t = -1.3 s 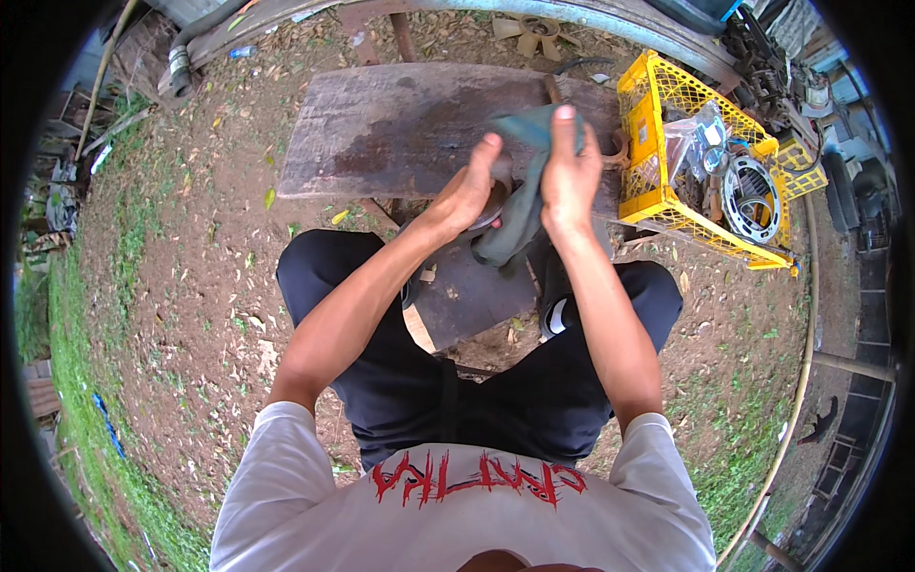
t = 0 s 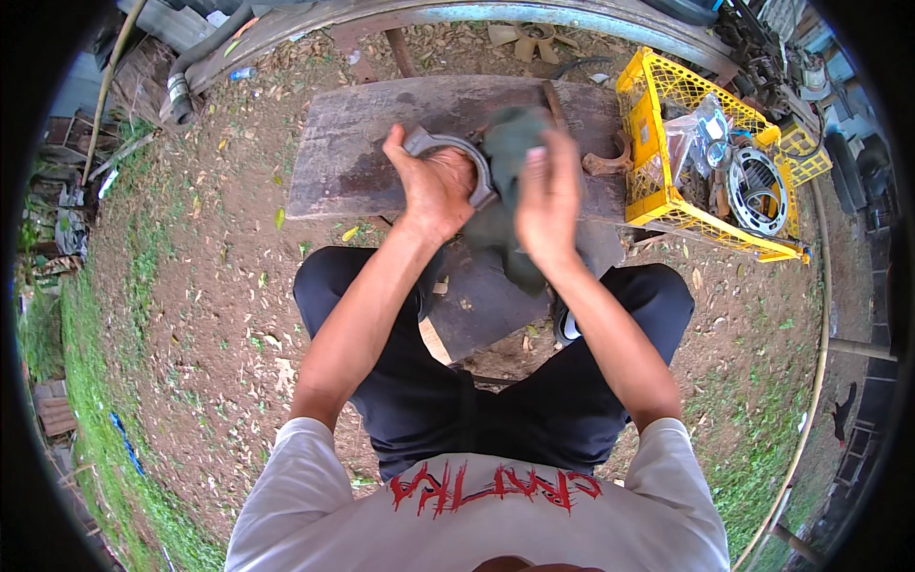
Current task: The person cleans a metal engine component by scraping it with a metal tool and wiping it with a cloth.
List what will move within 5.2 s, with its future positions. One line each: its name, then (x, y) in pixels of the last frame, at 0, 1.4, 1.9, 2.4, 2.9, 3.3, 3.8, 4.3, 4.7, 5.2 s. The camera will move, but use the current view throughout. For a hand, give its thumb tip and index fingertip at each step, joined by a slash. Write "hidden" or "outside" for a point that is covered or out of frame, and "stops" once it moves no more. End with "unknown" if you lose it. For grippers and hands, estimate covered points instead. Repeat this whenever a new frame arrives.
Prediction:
dark green cloth: (508, 179) (550, 194) (534, 201) (536, 213) (535, 212) (543, 194) (502, 184) (585, 188) (555, 205) (533, 203)
curved metal bearing cap: (460, 149) (612, 115) (603, 121) (522, 174) (509, 203) (500, 159) (516, 166) (515, 136) (525, 174) (512, 169)
left hand: (388, 123)/(490, 121) (549, 188)/(539, 175) (519, 167)/(519, 160) (510, 146)/(507, 168) (522, 205)/(513, 214) (488, 157)/(499, 176) (482, 162)/(492, 187) (489, 140)/(493, 131) (520, 194)/(508, 120) (450, 126)/(501, 149)
right hand: (525, 152)/(534, 117) (616, 119)/(615, 116) (607, 124)/(594, 112) (534, 175)/(539, 145) (544, 168)/(545, 135) (581, 144)/(577, 118) (501, 167)/(512, 152) (627, 124)/(629, 99) (562, 137)/(544, 160) (576, 143)/(559, 153)

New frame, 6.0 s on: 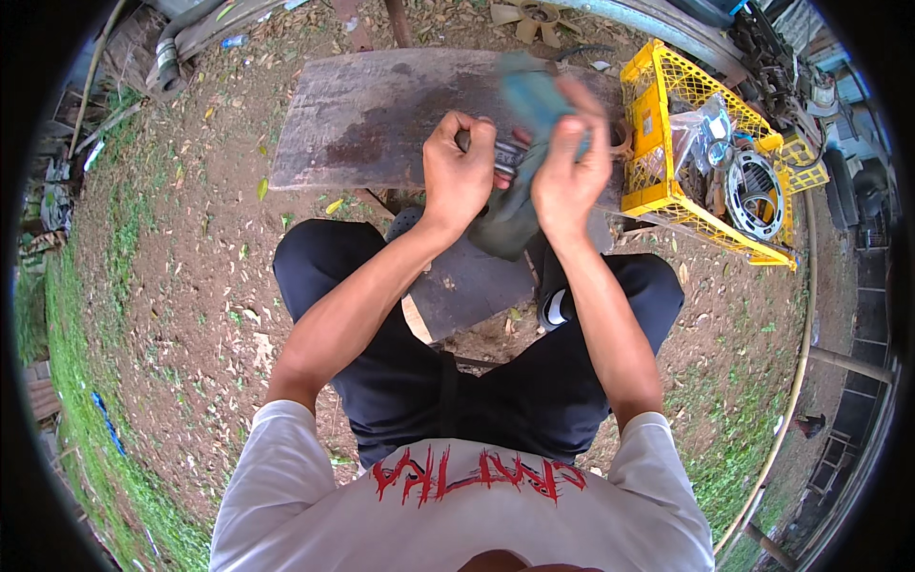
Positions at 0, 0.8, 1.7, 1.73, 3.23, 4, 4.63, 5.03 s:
dark green cloth: (520, 179) (494, 219) (537, 169) (518, 168) (550, 142) (521, 178) (541, 182) (503, 175)
curved metal bearing cap: (500, 153) (469, 150) (457, 139) (457, 140) (522, 130) (502, 159) (512, 154) (481, 149)
left hand: (485, 120)/(490, 134) (443, 118)/(452, 127) (419, 98)/(422, 107) (422, 98)/(425, 106) (515, 143)/(520, 143) (508, 148)/(500, 149) (485, 147)/(486, 146) (483, 144)/(482, 141)
right hand: (562, 106)/(556, 102) (510, 137)/(504, 136) (560, 145)/(582, 102) (534, 157)/(552, 109) (568, 137)/(556, 133) (553, 120)/(542, 113) (648, 102)/(613, 111) (513, 140)/(530, 114)

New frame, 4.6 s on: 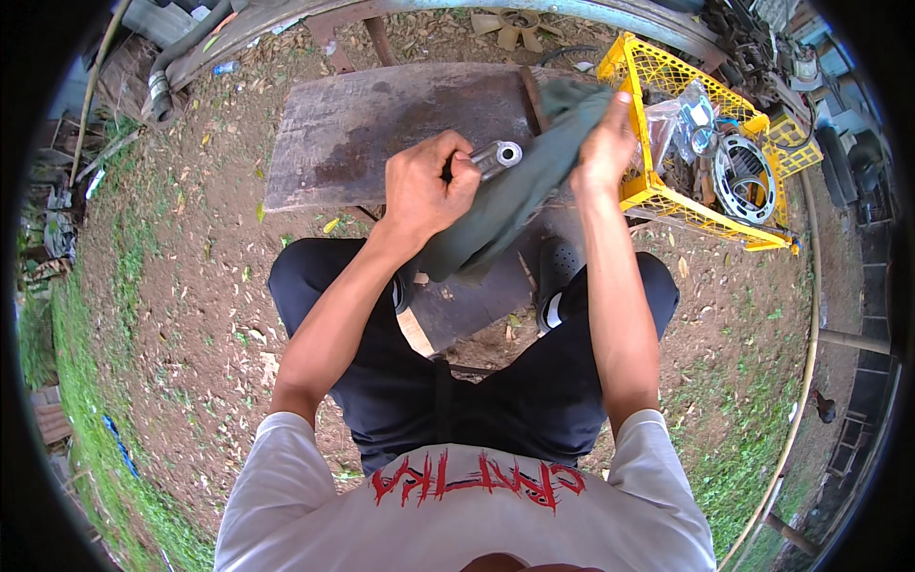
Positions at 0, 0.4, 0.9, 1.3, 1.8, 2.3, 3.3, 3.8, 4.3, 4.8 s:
dark green cloth: (522, 186) (479, 181) (482, 196) (475, 188) (486, 198) (498, 200) (495, 198) (454, 225) (446, 213) (474, 226)
curved metal bearing cap: (486, 160) (452, 158) (462, 158) (459, 154) (444, 149) (446, 156) (427, 156) (320, 105) (304, 98) (299, 105)
left hand: (458, 156)/(460, 155) (457, 153)/(456, 151) (444, 148)/(448, 150) (441, 140)/(447, 143) (439, 134)/(442, 139) (438, 138)/(441, 145) (425, 103)/(440, 148) (348, 101)/(341, 105) (324, 107)/(287, 95) (356, 114)/(329, 91)
right hand: (620, 95)/(586, 108) (485, 147)/(501, 120) (493, 139)/(503, 120) (491, 152)/(495, 126) (495, 159)/(484, 125) (488, 173)/(489, 147) (493, 154)/(492, 127) (449, 193)/(446, 171) (449, 204)/(444, 183) (464, 199)/(469, 182)

